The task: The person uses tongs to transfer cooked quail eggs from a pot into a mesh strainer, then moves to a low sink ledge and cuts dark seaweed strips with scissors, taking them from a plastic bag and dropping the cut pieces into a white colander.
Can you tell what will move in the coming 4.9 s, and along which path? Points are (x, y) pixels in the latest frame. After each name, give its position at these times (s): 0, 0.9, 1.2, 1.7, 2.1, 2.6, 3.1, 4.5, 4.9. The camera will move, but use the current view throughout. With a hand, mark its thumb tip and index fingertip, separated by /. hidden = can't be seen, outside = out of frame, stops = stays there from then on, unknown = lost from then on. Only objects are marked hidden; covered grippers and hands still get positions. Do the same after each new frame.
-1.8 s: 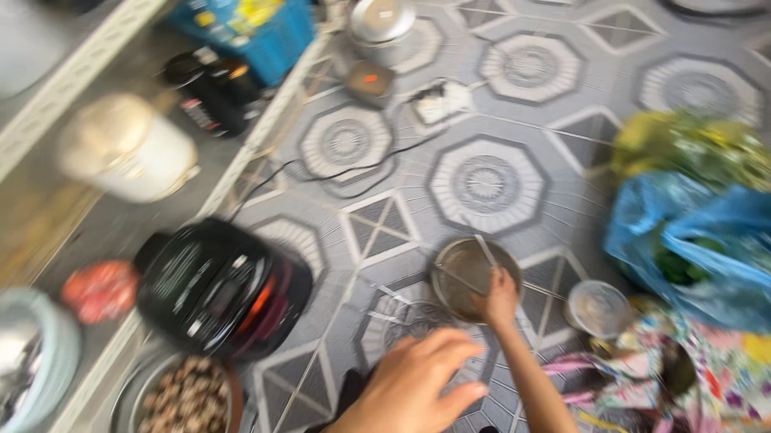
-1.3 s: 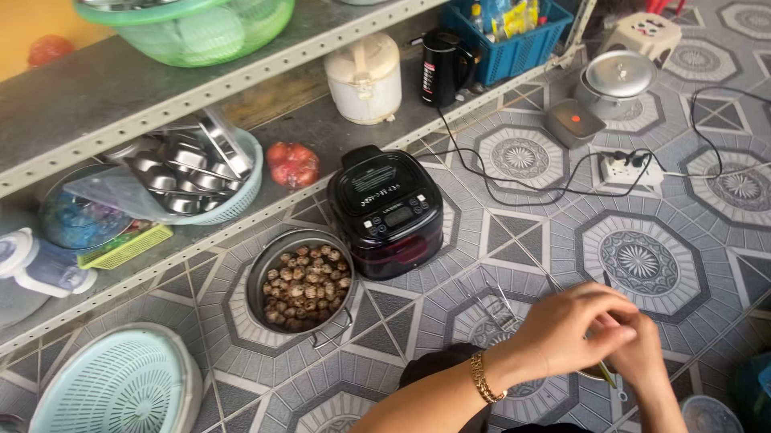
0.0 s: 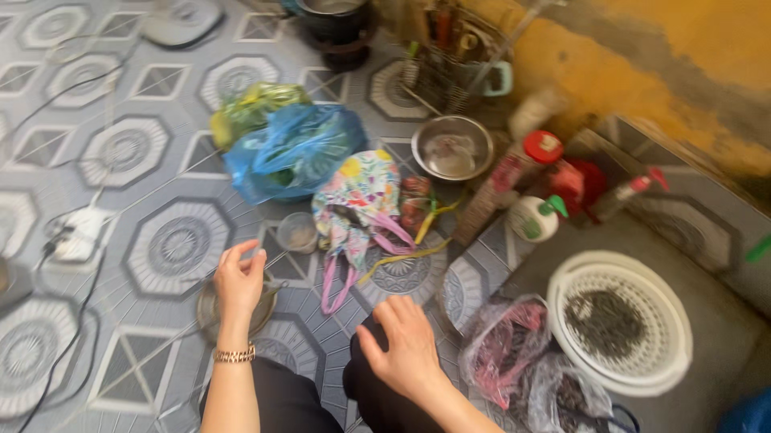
left hand: (262, 251)/(256, 242) (385, 265)/(385, 251) (429, 274)/(427, 262) (448, 238)/(452, 232) (489, 391)/(484, 391) (568, 381)/(569, 379) (672, 378)/(683, 375) (432, 350)/(430, 342) (508, 373)/(508, 357)
right hand: (361, 331)/(380, 325) (417, 413)/(443, 425) (412, 427)/outside outside outside (603, 339)/(603, 336) (545, 339)/(541, 332) (457, 347)/(456, 339) (642, 422)/(637, 411)

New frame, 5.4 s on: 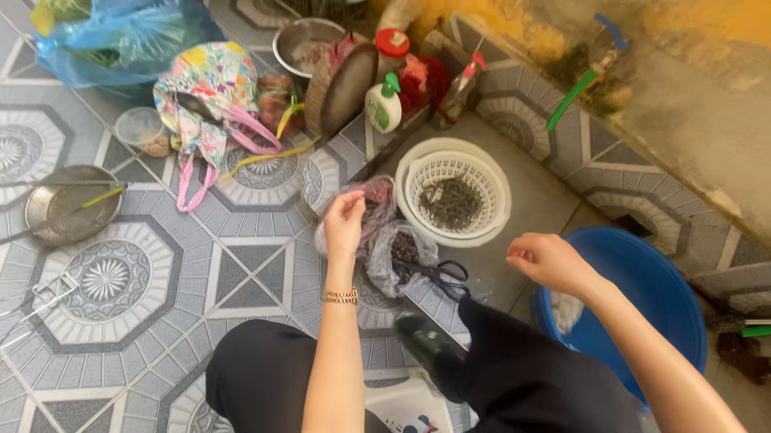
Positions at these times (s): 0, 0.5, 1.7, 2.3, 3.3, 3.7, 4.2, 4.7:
blue-handled scissors: (436, 274) (436, 270) (443, 254) (446, 267) (445, 279) (440, 266) (442, 267) (440, 272)
left hand: (365, 192)/(364, 183) (365, 211)/(365, 206) (370, 199)/(371, 196) (366, 223)/(365, 218) (352, 218)/(355, 218) (345, 205)/(345, 205) (348, 219)/(341, 213) (356, 232)/(359, 228)
right hand: (509, 261)/(509, 257) (450, 276)/(436, 252) (447, 268)/(449, 270) (451, 285)/(449, 279) (444, 288)/(447, 291) (444, 280)/(442, 280) (445, 280)/(443, 282) (446, 291)/(445, 286)

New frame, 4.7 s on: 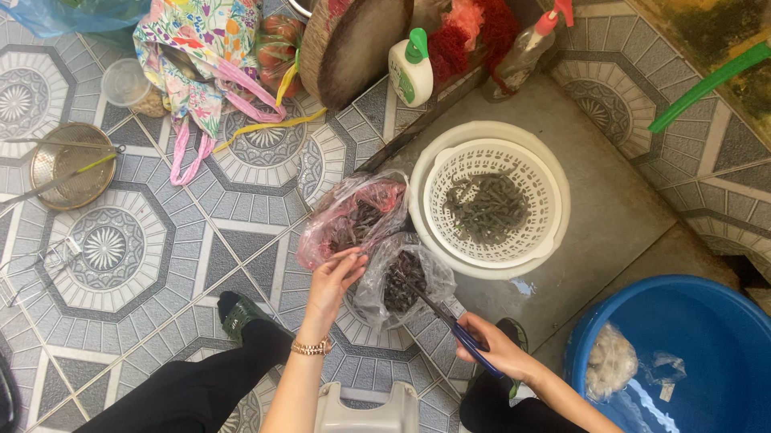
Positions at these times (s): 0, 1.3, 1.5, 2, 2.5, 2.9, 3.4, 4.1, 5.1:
small dark strip: (360, 254) (386, 296) (386, 294) (377, 294) hidden hidden hidden hidden hidden
left hand: (354, 254)/(361, 246) (402, 290)/(397, 282) (404, 291)/(398, 283) (391, 290)/(387, 282) (464, 206)/(463, 196) (363, 225)/(354, 231) (374, 265)/(368, 261) (353, 249)/(356, 245) (347, 221)/(348, 218)
right hand: (455, 354)/(458, 337) (452, 360)/(454, 342) (451, 355)/(458, 347) (457, 346)/(462, 344) (463, 343)/(467, 335) (470, 345)/(474, 338) (463, 365)/(462, 344) (457, 349)/(464, 347) (462, 350)/(464, 341)

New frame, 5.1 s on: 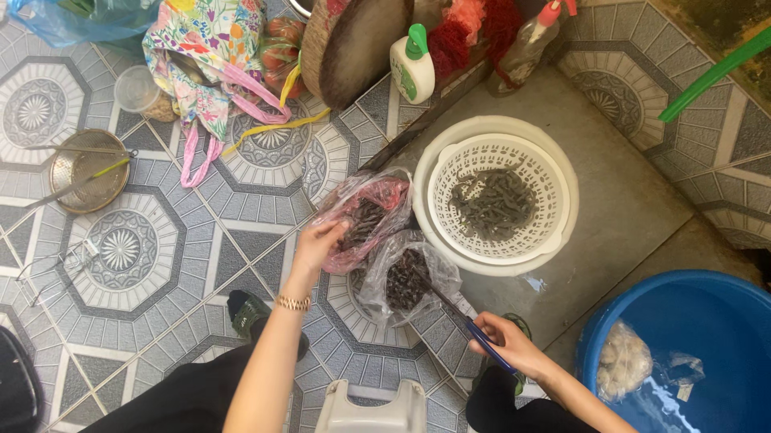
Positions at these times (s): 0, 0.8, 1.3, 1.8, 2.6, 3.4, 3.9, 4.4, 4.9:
pink plastic bag of dark pieces: (360, 220) (360, 220) (360, 220) (360, 220) (360, 220) (360, 220) (366, 215) (359, 206) (333, 178)
left hand: (352, 219)/(353, 215) (402, 283)/(404, 282) (438, 232)/(440, 223) (369, 217)/(371, 212) (383, 275)/(384, 267) (379, 212)/(381, 210) (373, 193)/(370, 149) (379, 123)/(384, 138) (307, 84)/(322, 87)

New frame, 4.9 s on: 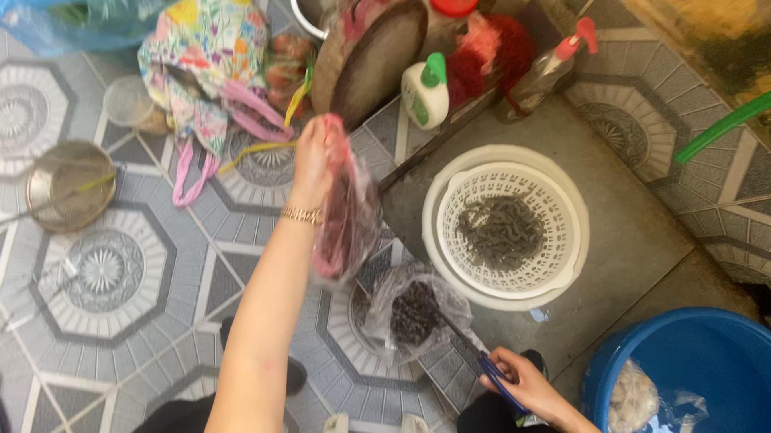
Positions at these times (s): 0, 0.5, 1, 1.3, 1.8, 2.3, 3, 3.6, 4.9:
blue-handled scissors: (481, 357) (471, 349) (465, 281) (440, 274) (452, 262) (432, 272) (405, 309) (385, 267) (398, 347)
pink plastic bag of dark pieces: (345, 210) (334, 202) (332, 199) (332, 199) (332, 199) (333, 199) (338, 212) (327, 210) (327, 210)
clear plastic bag of dark trimmings: (414, 314) (414, 314) (413, 309) (405, 294) (386, 270) stops
small dark strip: hidden hidden hidden hidden hidden hidden hidden (284, 172) (368, 285)
left hand: (320, 111)/(335, 115) (298, 148)/(277, 136) (387, 312)/(357, 286) (365, 285)/(372, 271) (338, 278)/(344, 225) (318, 206)/(323, 202) (315, 209)/(314, 202) (277, 176)/(283, 170) (370, 287)/(372, 284)
right hand: (482, 380)/(491, 374) (473, 375)/(482, 366) (457, 324)/(486, 300) (444, 295)/(455, 282) (444, 285)/(454, 274) (433, 304)/(451, 287) (403, 330)/(405, 325) (391, 294)/(402, 284) (392, 359)/(395, 366)

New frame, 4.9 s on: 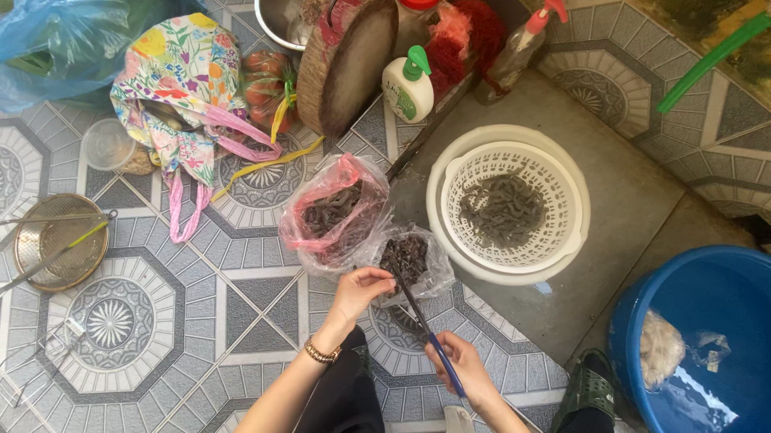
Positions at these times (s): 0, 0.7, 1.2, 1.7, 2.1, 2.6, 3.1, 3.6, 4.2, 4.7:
blue-handled scissors: (429, 334) (430, 321) (430, 329) (425, 328) (437, 336) (444, 330) stops
small dark strip: hidden hidden (314, 228) (391, 263) (393, 273) hidden hidden hidden hidden hidden
left hand: (390, 282)/(391, 278) (326, 208)/(322, 196) (320, 230)/(324, 223) (386, 267)/(391, 268) (387, 271)/(393, 272) (368, 311)/(365, 310) (372, 286)/(366, 271) (370, 300)/(365, 294) (328, 205)/(331, 198) (312, 214)/(311, 207)
right hand: (426, 347)/(429, 353) (432, 336)/(427, 341) (432, 346)/(424, 341) (426, 347)/(420, 340) (437, 349)/(434, 356) (445, 344)/(439, 348) (446, 340)/(440, 344) (444, 342)/(440, 346) (442, 345)/(441, 345) (439, 352)/(437, 347)

